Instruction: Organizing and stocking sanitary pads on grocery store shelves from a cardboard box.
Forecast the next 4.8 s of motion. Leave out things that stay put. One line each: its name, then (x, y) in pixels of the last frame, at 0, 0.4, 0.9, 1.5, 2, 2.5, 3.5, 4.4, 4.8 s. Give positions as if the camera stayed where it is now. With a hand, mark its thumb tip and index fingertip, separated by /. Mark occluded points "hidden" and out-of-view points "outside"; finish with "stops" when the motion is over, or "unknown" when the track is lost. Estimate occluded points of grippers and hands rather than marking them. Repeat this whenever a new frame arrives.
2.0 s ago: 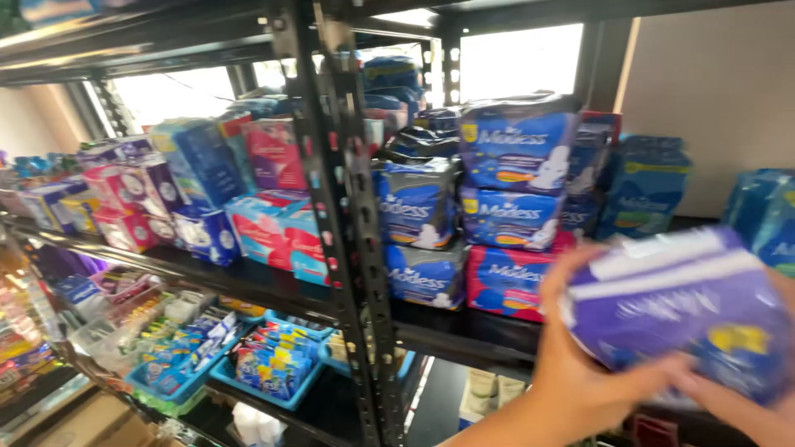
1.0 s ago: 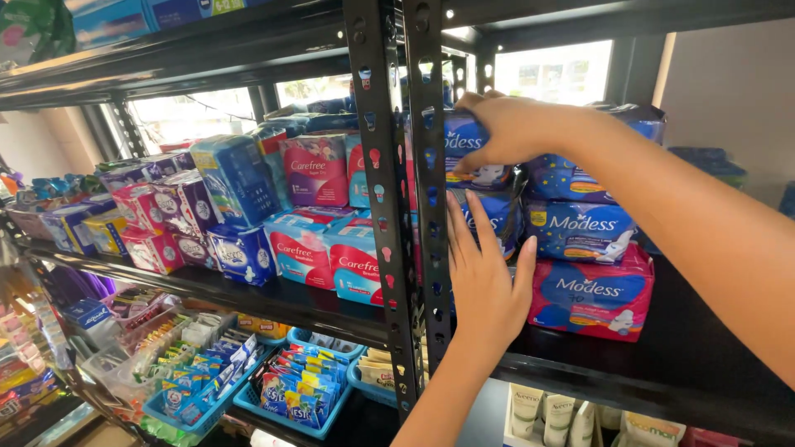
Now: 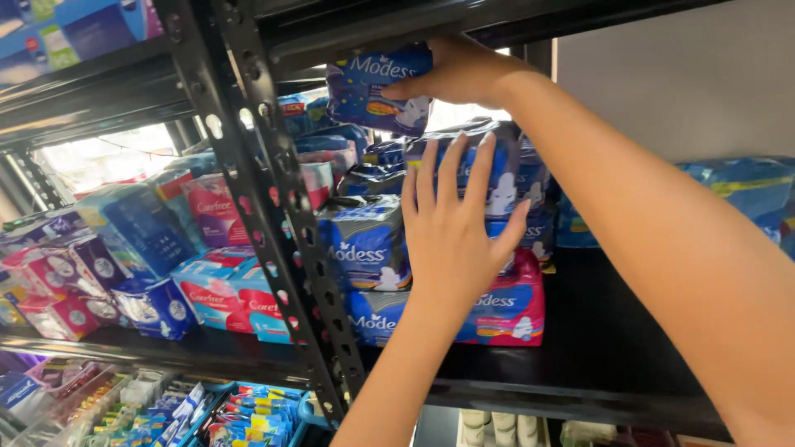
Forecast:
dark purple Modess pad pack: (380, 89) (438, 87) (475, 82) (474, 128) (491, 123) stops
light blue Modess pack with yellow stripe: (739, 199) (739, 199) (739, 199) (739, 199) (739, 199) (741, 200) outside (607, 202) (594, 197)
blue Modess pack with yellow and red promo band: hidden outside outside outside outside outside outside (756, 236) (772, 230)
left hand: (521, 202)/(484, 135) (507, 189)/(470, 130) (510, 155)/(471, 110) (505, 157)/(462, 124) (574, 203)/(580, 150) (743, 228)/(680, 157) outside/(724, 198) (593, 210)/(567, 169) (652, 230)/(648, 201)
right hand: (390, 103)/(393, 45) (443, 100)/(445, 47) (470, 91)/(480, 32) (479, 141)/(464, 117) (592, 108)/(589, 69) (792, 229)/outside outside outside outside

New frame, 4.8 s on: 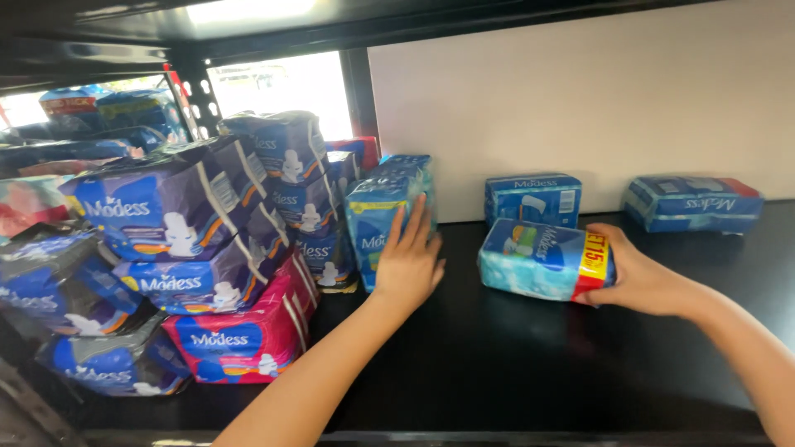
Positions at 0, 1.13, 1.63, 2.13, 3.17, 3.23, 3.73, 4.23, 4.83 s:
light blue Modess pack with yellow stripe: (385, 230) (367, 218) stops
blue Modess pack with yellow and red promo band: (547, 261) (625, 241) (428, 270) (389, 254) (408, 255) (412, 243) (320, 242) (307, 234) (307, 234)
light blue Modess pack with yellow savings stripe: (532, 201) (549, 175) (350, 311) (319, 326) (341, 324) (363, 304) (315, 320) (308, 320) (292, 325)
left hand: (440, 264)/(437, 234) (551, 195)/(515, 149) (353, 326)/(325, 269) (344, 381)/(274, 298) (360, 435)/(412, 429) (360, 411)/(415, 411) outside/(328, 412) (306, 366)/(252, 289) (269, 344)/(207, 282)
right hand: (576, 299)/(587, 228) (656, 226)/(682, 205) (426, 261)/(421, 205) (384, 252)/(398, 210) (411, 273)/(416, 221) (417, 270)/(418, 218) (350, 235)/(372, 206) (368, 239)/(358, 230) (317, 294)/(339, 254)

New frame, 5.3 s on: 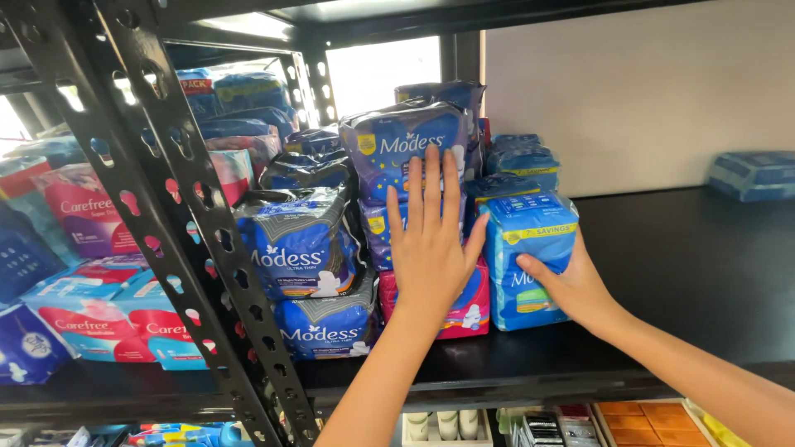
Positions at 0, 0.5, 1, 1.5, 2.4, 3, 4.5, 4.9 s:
light blue Modess pack with yellow savings stripe: (532, 261) (532, 260) (534, 261) (550, 266) stops
blue Modess pack with red band: (755, 175) (755, 175) (755, 175) (755, 175) (716, 210) (687, 237) (520, 98) (577, 117)
left hand: (487, 215)/(448, 157) (478, 206)/(445, 142) (453, 135)/(428, 111) (546, 196)/(544, 138) (685, 327)/(673, 305) (682, 240)/(615, 240) (732, 220)/(723, 183) (733, 200)/(718, 163)
right hand: (523, 259)/(540, 216) (536, 266)/(568, 210) (548, 270)/(575, 218) (606, 261)/(616, 215) unknown

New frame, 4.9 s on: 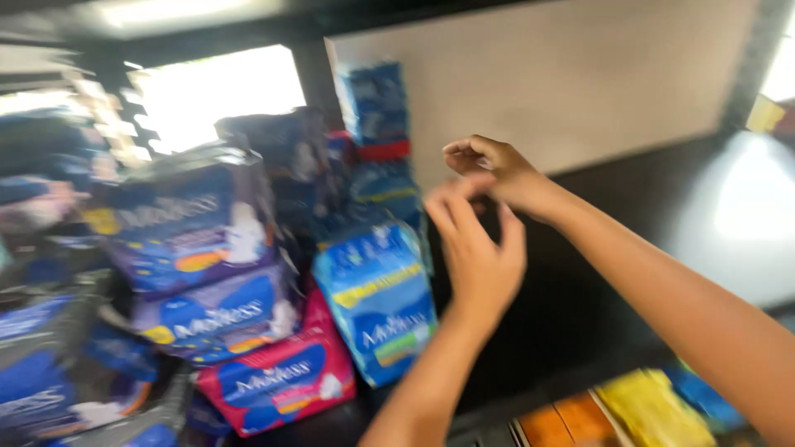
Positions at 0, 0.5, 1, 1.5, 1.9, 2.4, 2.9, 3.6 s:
left hand: (504, 208)/(482, 175) (589, 290)/(600, 277) outside outside outside outside outside outside
right hand: (458, 162)/(448, 149) outside outside outside outside outside outside outside

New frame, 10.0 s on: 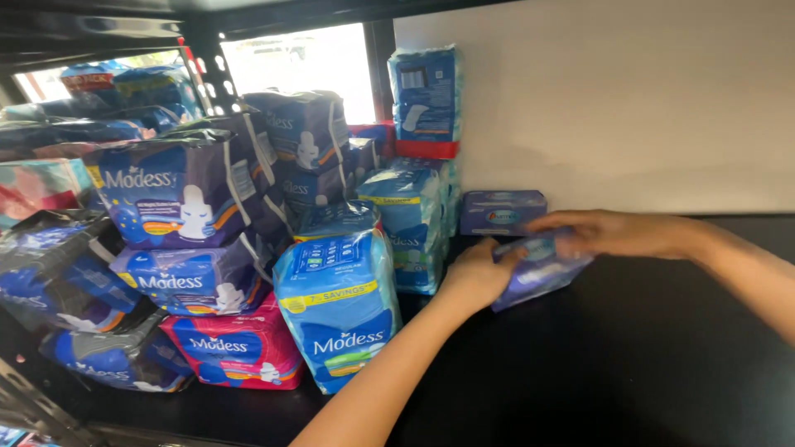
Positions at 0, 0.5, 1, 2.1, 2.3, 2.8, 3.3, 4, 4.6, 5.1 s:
light blue Modess pack with yellow savings stripe: (339, 310) (339, 310) (339, 310) (339, 310) (328, 300) (342, 283) (311, 283) (294, 293) stops
blue Modess pack with red band: (425, 102) (425, 102) (425, 102) (425, 102) (427, 101) (405, 101) (395, 99) (366, 105) stops
lavender Charmee pad pack: (503, 211) (503, 211) (503, 211) (503, 211) (503, 211) (503, 211) (503, 211) (496, 197) (505, 199) (518, 196)
lavender Charmee pad pack: (538, 267) (494, 228) (481, 233) (435, 226) (435, 226) (435, 226) (435, 226) (488, 226) (506, 231) (537, 227)
left hand: (518, 253)/(496, 244) (527, 308)/(531, 287) (570, 440)/(566, 422) (441, 422)/(447, 408) (371, 347)/(293, 295) (387, 323)/(328, 250) (365, 312)/(313, 249) (384, 342)/(382, 298) (380, 334)/(369, 292) (406, 397)/(418, 384)
right hand: (551, 235)/(529, 222) (524, 244)/(524, 202) (505, 248)/(535, 208) (499, 132)/(508, 141) (465, 102)/(463, 115) (433, 111)/(438, 120) (447, 137)/(479, 134) (506, 241)/(497, 196) (512, 249)/(504, 196) (521, 216)/(529, 187)

